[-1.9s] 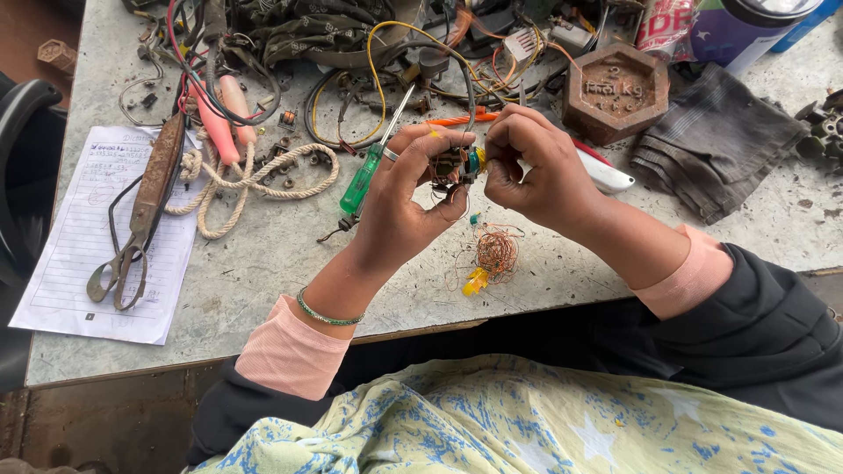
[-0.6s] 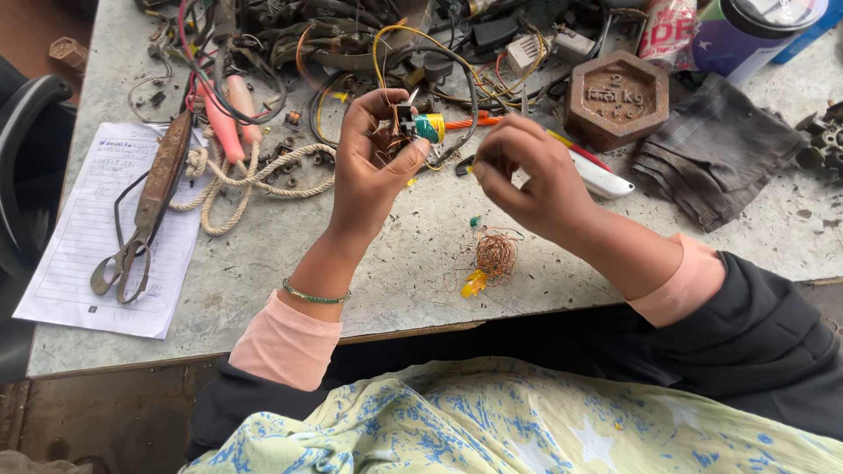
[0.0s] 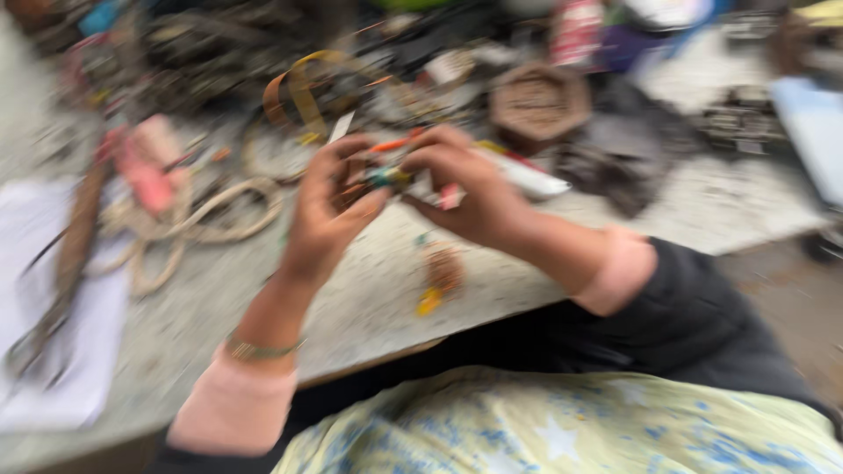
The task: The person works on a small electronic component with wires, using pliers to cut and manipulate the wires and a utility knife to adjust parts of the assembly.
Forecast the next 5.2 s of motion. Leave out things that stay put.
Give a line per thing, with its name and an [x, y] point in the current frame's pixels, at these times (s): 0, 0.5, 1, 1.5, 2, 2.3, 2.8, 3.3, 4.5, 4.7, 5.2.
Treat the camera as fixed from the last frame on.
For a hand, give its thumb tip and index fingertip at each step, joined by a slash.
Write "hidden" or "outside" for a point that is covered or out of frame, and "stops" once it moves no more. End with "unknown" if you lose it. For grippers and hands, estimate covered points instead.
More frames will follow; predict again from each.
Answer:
small transformer with teal and yellow tape: [377, 180] [379, 162] [391, 165] [434, 104] [418, 144] [417, 148] [418, 148] [436, 121] [374, 179] [365, 182] [372, 190]
tangled ball of copper wire: [444, 270] [444, 270] [444, 270] [444, 270] [444, 270] [444, 270] [450, 258] [456, 246] [458, 217] stops
left hand: [384, 195]/[368, 141] [390, 197]/[368, 125] [389, 188]/[384, 137] [369, 377]/[414, 306] unknown
right hand: [407, 202]/[404, 168] [410, 184]/[410, 161] [412, 193]/[405, 141] [436, 119]/[436, 91] [428, 152]/[431, 127] [424, 159]/[427, 132] [436, 157]/[433, 130] [449, 125]/[453, 109] [413, 191]/[399, 150] [416, 192]/[402, 169] [427, 181]/[409, 177]

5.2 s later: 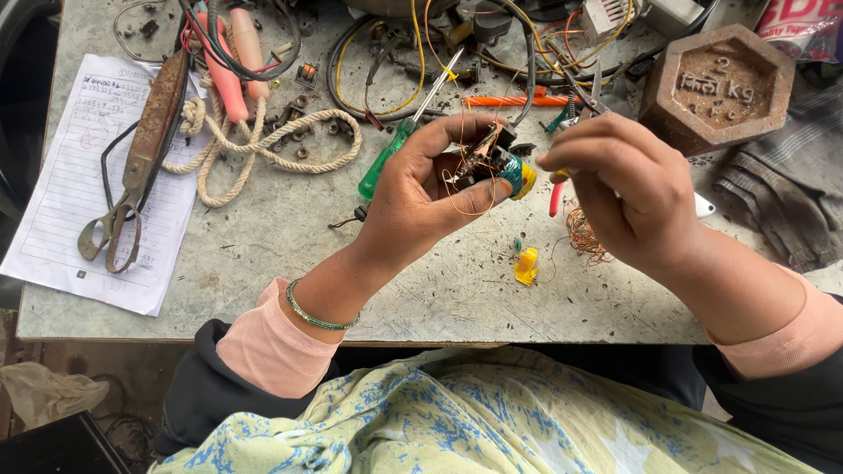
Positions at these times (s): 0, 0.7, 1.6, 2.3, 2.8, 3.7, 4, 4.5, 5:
small transformer with teal and yellow tape: [499, 163] [505, 172] [416, 112] [401, 70] [406, 102] [425, 87] [438, 92] [439, 96] [445, 86]
pliers with red and yellow handles: [586, 112] [586, 112] hidden [595, 45] [563, 103] [614, 9] [517, 75] [452, 121] [493, 123]
left hand: [499, 193]/[497, 126] [489, 181]/[514, 119] [378, 78]/[408, 59] [382, 45]/[387, 18] [384, 82]/[397, 56] [413, 70]/[418, 51] [431, 79]/[433, 48] [436, 99]/[438, 67] [434, 88]/[441, 53]
right hand: [575, 163]/[554, 154] [537, 183]/[538, 158] [549, 178]/[536, 132] [612, 90]/[613, 66] [589, 136]/[608, 97] [630, 50]/[647, 26] [542, 113]/[542, 90] [519, 167]/[466, 124] [530, 173]/[489, 110]

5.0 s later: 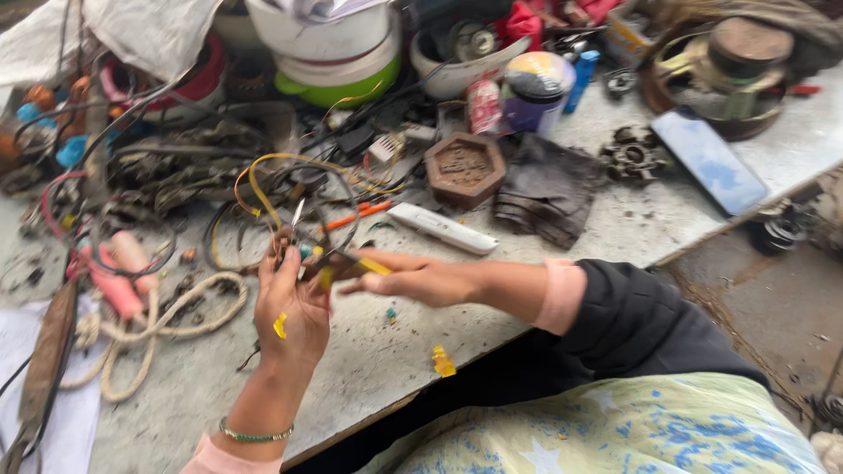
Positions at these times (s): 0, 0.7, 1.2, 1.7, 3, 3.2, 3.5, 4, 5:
small transformer with teal and yellow tape: [300, 252] [280, 269] [301, 269] [309, 279] [296, 284] [301, 286] [311, 288] [313, 291] [313, 295]
pliers with red and yellow handles: [337, 263] [407, 243] [366, 269] [367, 278] [373, 289] [365, 288] [368, 288] [366, 290] [369, 296]
left hand: [291, 255]/[292, 233] [259, 268]/[263, 241] [284, 276]/[284, 237] [308, 286]/[310, 262] [272, 290]/[288, 267] [279, 289]/[295, 271] [293, 293]/[306, 271] [289, 297]/[304, 276] [287, 300]/[305, 276]
right hand: [369, 285]/[335, 257] [389, 279]/[376, 222] [382, 299]/[360, 243] [381, 311]/[360, 256] [375, 317]/[373, 286] [376, 327]/[369, 280] [379, 323]/[374, 282] [378, 337]/[367, 282] [381, 334]/[369, 293]

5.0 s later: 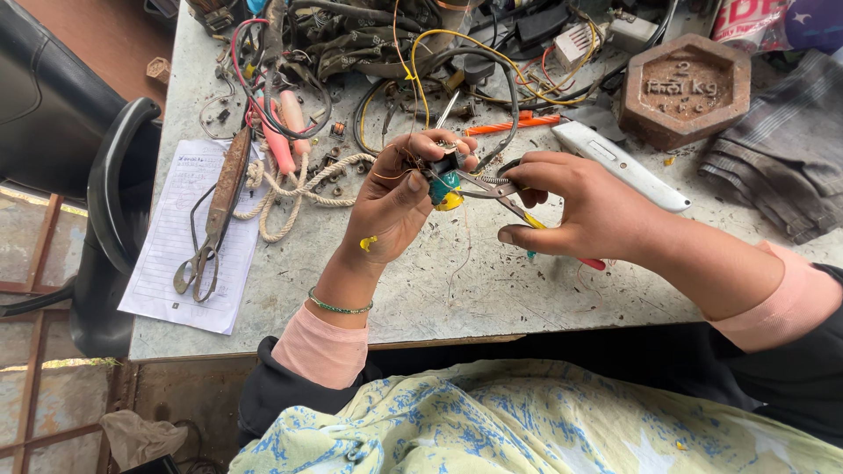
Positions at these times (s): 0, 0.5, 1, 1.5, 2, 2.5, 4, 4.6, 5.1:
small transformer with teal and yellow tape: [443, 179] [435, 177] [448, 183] [437, 148] [480, 182] [495, 216] [495, 181] [483, 163] [485, 176]
pliers with red and yellow handles: [504, 194] [510, 199] [506, 194] [560, 131] [557, 97] stops
left hand: [415, 178]/[439, 154] [407, 174]/[429, 151] [426, 185]/[446, 169] [418, 145]/[431, 114] [482, 183]/[497, 153] [482, 214]/[527, 170] [483, 193]/[491, 152] [480, 184]/[476, 128] [485, 191]/[485, 152]
right hand: [506, 240]/[505, 190] [506, 231]/[516, 204] [505, 228]/[529, 200] [545, 157]/[571, 93] [535, 176]/[522, 161] [599, 57]/outside [522, 200]/[518, 182] [509, 208]/[510, 160] [582, 149]/[608, 119]

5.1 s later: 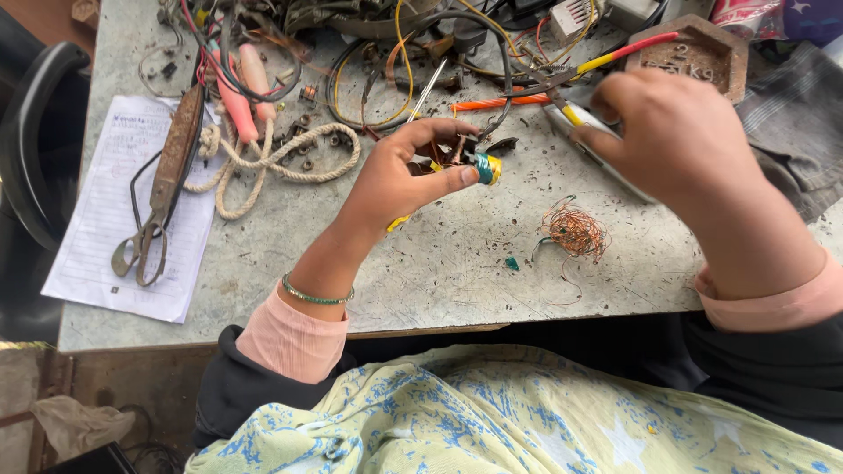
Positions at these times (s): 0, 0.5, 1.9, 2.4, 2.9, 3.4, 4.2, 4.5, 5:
small transformer with teal and yellow tape: [474, 161] [462, 182] [450, 179] [444, 191] [449, 186] [428, 166] [461, 144] [445, 161] [446, 159]
silver-white utility knife: [603, 151] [584, 121] [550, 298] [514, 208] [476, 207] [517, 197] [624, 169] [556, 149] [580, 112]
left hand: [475, 178]/[474, 134] [462, 187]/[473, 148] [446, 181]/[460, 143] [439, 188]/[453, 159] [443, 194]/[455, 156] [423, 170]/[438, 135] [451, 147]/[468, 109] [440, 169]/[455, 123] [441, 173]/[453, 128]
right hand: [574, 135]/[602, 105] [585, 127]/[592, 100] [545, 239]/[518, 270] [530, 229]/[507, 165] [489, 224]/[451, 173] [498, 201]/[451, 164] [650, 168]/[596, 68] [612, 223]/[561, 6] [545, 119]/[522, 86]

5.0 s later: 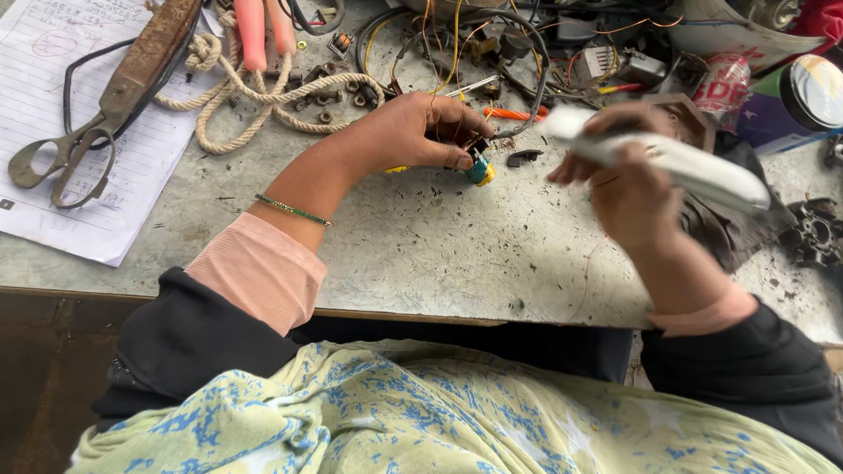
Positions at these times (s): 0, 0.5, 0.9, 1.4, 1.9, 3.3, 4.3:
silver-white utility knife: [659, 158] [577, 194] [574, 195] [576, 194] [571, 202] [571, 209] [565, 211]
right hand: [620, 154]/[589, 122] [529, 193]/[528, 148] [527, 202]/[520, 153] [508, 185]/[512, 150] [509, 189]/[506, 156] [506, 191]/[512, 163] [505, 192]/[513, 164]

